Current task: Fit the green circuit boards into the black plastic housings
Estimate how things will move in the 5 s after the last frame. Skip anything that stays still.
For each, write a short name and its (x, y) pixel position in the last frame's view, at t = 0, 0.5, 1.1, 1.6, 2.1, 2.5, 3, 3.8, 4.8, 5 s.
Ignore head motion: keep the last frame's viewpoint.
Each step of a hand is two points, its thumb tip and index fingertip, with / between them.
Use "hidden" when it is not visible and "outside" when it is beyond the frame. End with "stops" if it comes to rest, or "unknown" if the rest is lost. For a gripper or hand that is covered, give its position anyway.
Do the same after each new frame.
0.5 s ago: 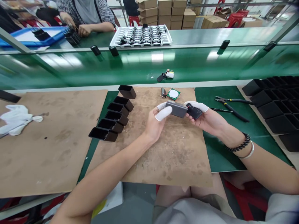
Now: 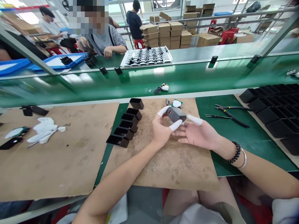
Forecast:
black housing with fitted board and lid: (176, 115) (164, 123) (179, 70) (134, 92) stops
circuit board with white and yellow parts and black lid: (164, 88) (164, 88) (164, 88) (142, 87) (159, 104) stops
black plastic housing: (136, 103) (136, 103) (136, 103) (136, 103) (135, 103) (174, 114) (182, 123) (179, 120) stops
green circuit board with white pad and black lid: (177, 103) (177, 103) (177, 103) (177, 103) (177, 103) (177, 103) (177, 103) (186, 104) (184, 120) (185, 120)
left hand: (180, 120)/(170, 107) (179, 123)/(170, 107) (181, 124)/(182, 117) (177, 122)/(180, 116) (178, 122)/(181, 117) (181, 119)/(169, 103) (188, 134)/(185, 117) (187, 130)/(181, 112) (189, 127)/(182, 111) (189, 127)/(182, 111)
right hand: (180, 119)/(176, 124) (179, 115)/(178, 119) (174, 78)/(173, 74) (152, 90)/(149, 89) (142, 100)/(132, 100) (186, 111)/(175, 111) (177, 109)/(174, 99) (184, 108)/(186, 107) (185, 129)/(188, 116) (185, 131)/(190, 116)

